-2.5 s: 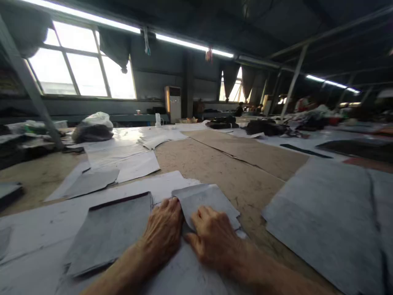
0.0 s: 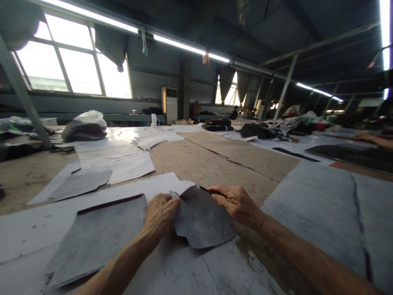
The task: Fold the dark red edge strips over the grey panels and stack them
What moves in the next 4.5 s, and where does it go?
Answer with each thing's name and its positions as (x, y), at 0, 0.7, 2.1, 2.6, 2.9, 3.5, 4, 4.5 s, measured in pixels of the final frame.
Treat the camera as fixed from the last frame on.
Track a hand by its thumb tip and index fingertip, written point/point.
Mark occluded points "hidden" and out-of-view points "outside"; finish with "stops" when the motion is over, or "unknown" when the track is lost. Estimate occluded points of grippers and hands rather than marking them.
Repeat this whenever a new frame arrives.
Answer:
grey panel with dark red backing: (203, 218) (200, 231) (184, 252) (197, 234) (189, 233) (195, 236) (197, 239) (197, 240)
left hand: (179, 197)/(174, 208) (172, 204)/(167, 217) unknown

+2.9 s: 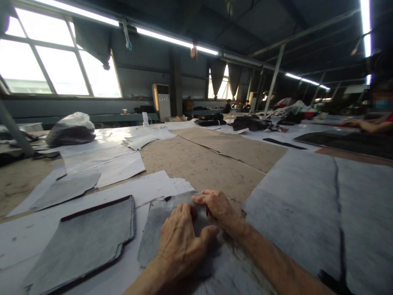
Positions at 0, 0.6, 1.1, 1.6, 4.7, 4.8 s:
grey panel with dark red backing: (177, 229) (182, 232) (185, 234) (184, 236) hidden hidden
left hand: (211, 225)/(198, 219) (219, 220)/(201, 217) (212, 222)/(198, 220) (200, 209)/(199, 219) unknown
right hand: (194, 193)/(197, 202) (202, 201)/(195, 187) (206, 191)/(205, 196) (199, 206)/(196, 206) (206, 194)/(204, 187) (207, 190)/(207, 185)

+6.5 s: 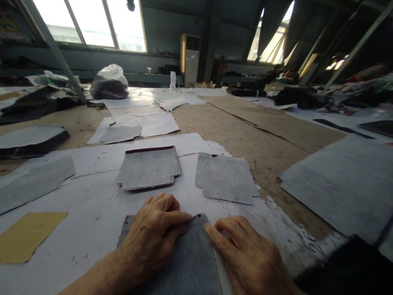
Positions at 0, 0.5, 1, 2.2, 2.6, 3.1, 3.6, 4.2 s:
grey panel with dark red backing: (181, 264) (182, 263) (181, 264) (182, 268) (173, 267) (169, 268) (157, 269) (147, 263)
left hand: (183, 222)/(193, 225) (184, 221)/(203, 220) (190, 229)/(205, 223) (199, 234)/(210, 228) (161, 224)/(181, 221) (164, 227)/(178, 223) (166, 228)/(177, 226) (134, 225)/(155, 226)
right hand: (227, 246)/(206, 230) (226, 249)/(207, 229) (226, 248)/(207, 230) (232, 242)/(210, 227) (227, 245)/(204, 231) (222, 243)/(197, 233) (192, 232)/(178, 230) (186, 235)/(168, 226)

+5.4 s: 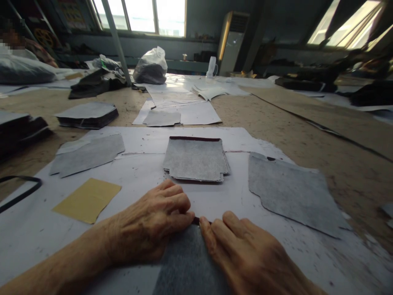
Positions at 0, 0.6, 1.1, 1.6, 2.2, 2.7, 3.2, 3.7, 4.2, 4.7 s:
grey panel with dark red backing: (200, 269) (200, 261) (199, 262) (200, 267) (198, 277) (193, 266) (195, 265) (195, 247) stops
left hand: (177, 221)/(193, 227) (161, 222)/(178, 232) (162, 228)/(170, 242) (163, 231)/(174, 241) (158, 236)/(160, 251) (151, 237)/(142, 248) (166, 216)/(165, 224) (187, 210)/(191, 216) (184, 206)/(188, 212) (184, 208)/(189, 210)
right hand: (223, 240)/(202, 232) (207, 235)/(187, 216) (204, 237)/(184, 214) (209, 221)/(196, 216) (195, 225)/(191, 239) (188, 217)/(190, 232) (193, 203)/(195, 213) (201, 205)/(197, 218) (198, 206)/(191, 198) (199, 205)/(200, 213)

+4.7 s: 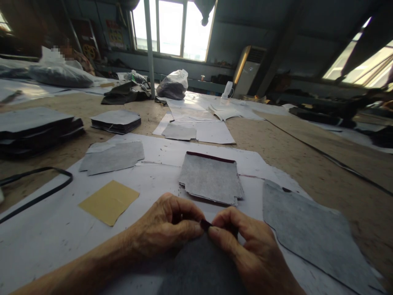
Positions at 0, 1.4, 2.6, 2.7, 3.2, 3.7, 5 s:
grey panel with dark red backing: (209, 272) (213, 265) (213, 257) (214, 259) (216, 267) (216, 272) (207, 255)
left hand: (202, 229)/(204, 232) (204, 232)/(201, 234) (206, 218)/(204, 220) (211, 222)/(212, 225) (207, 223)/(209, 237) (205, 226)/(209, 240) (193, 219)/(202, 225)
right hand: (215, 228)/(216, 237) (223, 216)/(220, 215) (225, 218)/(215, 211) (222, 219)/(213, 211) (222, 224)/(213, 228) (223, 217)/(220, 229) (220, 228)/(204, 215)

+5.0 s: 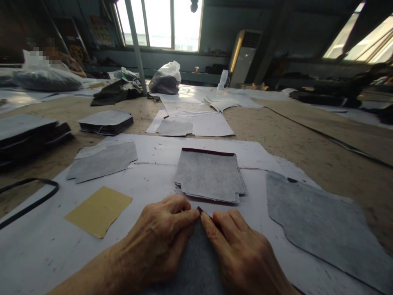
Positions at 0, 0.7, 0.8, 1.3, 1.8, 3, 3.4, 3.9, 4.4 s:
grey panel with dark red backing: (208, 264) (208, 265) (208, 264) (206, 264) (208, 273) (201, 276) (189, 255) (188, 249) (191, 231)
left hand: (191, 222)/(202, 227) (189, 230)/(198, 235) (189, 229)/(198, 236) (188, 232)/(193, 244) (189, 234)/(190, 244) (180, 198)/(177, 210) (172, 186)/(166, 198) (171, 184)/(164, 194) (167, 182)/(160, 196)
right hand: (221, 232)/(202, 217) (222, 232)/(201, 216) (223, 233)/(201, 213) (216, 234)/(198, 216) (218, 230)/(199, 217) (219, 225)/(240, 245) (234, 213)/(242, 224) (242, 200)/(240, 217) (238, 209)/(243, 222)

